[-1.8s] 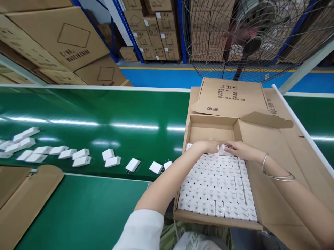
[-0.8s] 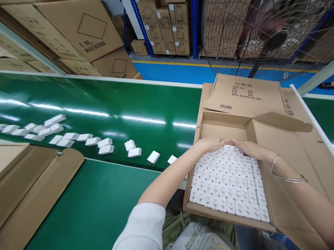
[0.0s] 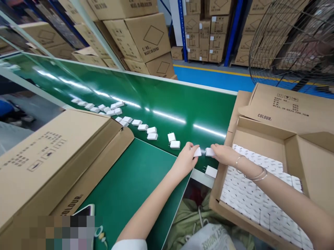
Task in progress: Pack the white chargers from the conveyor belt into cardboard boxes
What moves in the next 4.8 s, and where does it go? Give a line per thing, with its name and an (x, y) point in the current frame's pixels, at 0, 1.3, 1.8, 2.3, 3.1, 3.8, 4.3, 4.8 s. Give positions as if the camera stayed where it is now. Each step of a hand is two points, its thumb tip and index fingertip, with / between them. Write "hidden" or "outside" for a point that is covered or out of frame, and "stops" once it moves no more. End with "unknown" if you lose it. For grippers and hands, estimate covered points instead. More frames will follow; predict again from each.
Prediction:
white charger: (197, 152) (301, 166) hidden hidden hidden hidden hidden hidden
white charger: (210, 151) (307, 166) hidden hidden hidden hidden hidden hidden
pair of white chargers: (173, 141) (173, 141) (173, 141) (192, 148) (160, 164) (259, 129) hidden hidden
pair of white chargers: hidden (224, 163) (224, 163) (207, 153) (187, 140) (271, 131) hidden hidden
pair of white chargers: (152, 133) (152, 133) (152, 133) (152, 133) (152, 133) (152, 133) (152, 133) (185, 143)
left hand: (197, 156)/(200, 146) (300, 173)/(293, 161) (213, 159)/(207, 154) (190, 154)/(194, 148) (175, 164)/(170, 152) (249, 134)/(254, 129) (231, 130)/(241, 129) (184, 152)/(188, 148)
right hand: (214, 156)/(212, 151) (300, 169)/(297, 162) (243, 164)/(240, 162) unknown

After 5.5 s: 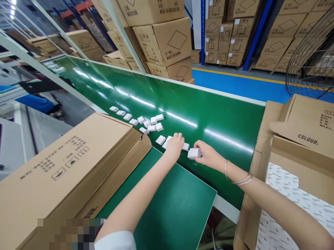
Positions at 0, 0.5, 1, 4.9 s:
pair of white chargers: (194, 153) (197, 157) (249, 188) hidden
pair of white chargers: (185, 147) (186, 148) (203, 154) hidden
left hand: (177, 143)/(182, 143) (181, 146)/(185, 142) (202, 160)/(206, 153) outside
right hand: (197, 158)/(195, 150) (200, 163)/(196, 157) (241, 195)/(238, 179) unknown

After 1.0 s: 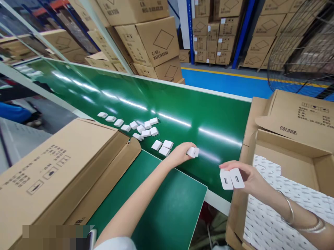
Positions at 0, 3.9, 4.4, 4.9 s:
left hand: (192, 157)/(196, 150) outside outside outside

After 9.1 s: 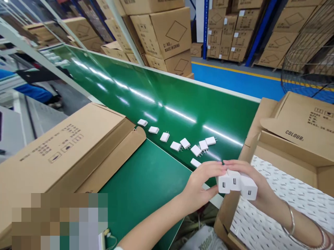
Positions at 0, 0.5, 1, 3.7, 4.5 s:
bunch of white chargers: (237, 184) (275, 159) (266, 158) hidden hidden
pair of white chargers: (207, 143) (207, 143) hidden (230, 171) (236, 182)
pair of white chargers: (181, 145) (181, 145) (181, 145) (181, 145) (210, 168)
left hand: (225, 187)/(228, 176) (272, 153)/(276, 147) (236, 143)/(244, 145) (222, 190)/(219, 180) (199, 169)/(205, 157)
right hand: (231, 184)/(228, 171) (278, 158)/(277, 153) (272, 147)/(265, 151) (226, 179)/(225, 162) (226, 183)/(228, 168)

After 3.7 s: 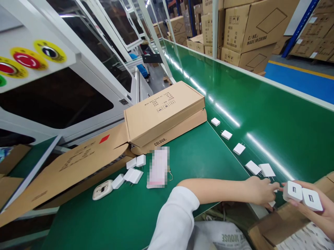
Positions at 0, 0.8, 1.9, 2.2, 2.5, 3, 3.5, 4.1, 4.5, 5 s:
pair of white chargers: (303, 196) (330, 210) outside outside outside hidden hidden hidden hidden hidden
pair of white chargers: (260, 169) (272, 178) outside outside outside hidden hidden hidden hidden hidden
pair of white chargers: hidden hidden (288, 199) (288, 199) (288, 199) (288, 199) (285, 191) (301, 204) outside outside
pair of white chargers: hidden hidden (259, 168) (259, 168) (259, 168) (260, 172) (254, 158) (260, 172) (259, 176) outside
left hand: (274, 209)/(270, 197) (270, 170)/(276, 163) outside outside outside (267, 188)/(269, 178) (250, 158)/(253, 149) (254, 169)/(259, 168) (248, 175)/(257, 174) outside
right hand: (289, 201)/(290, 183) (301, 203)/(306, 190) outside outside outside outside (286, 194)/(291, 187) (294, 209)/(298, 199) outside outside

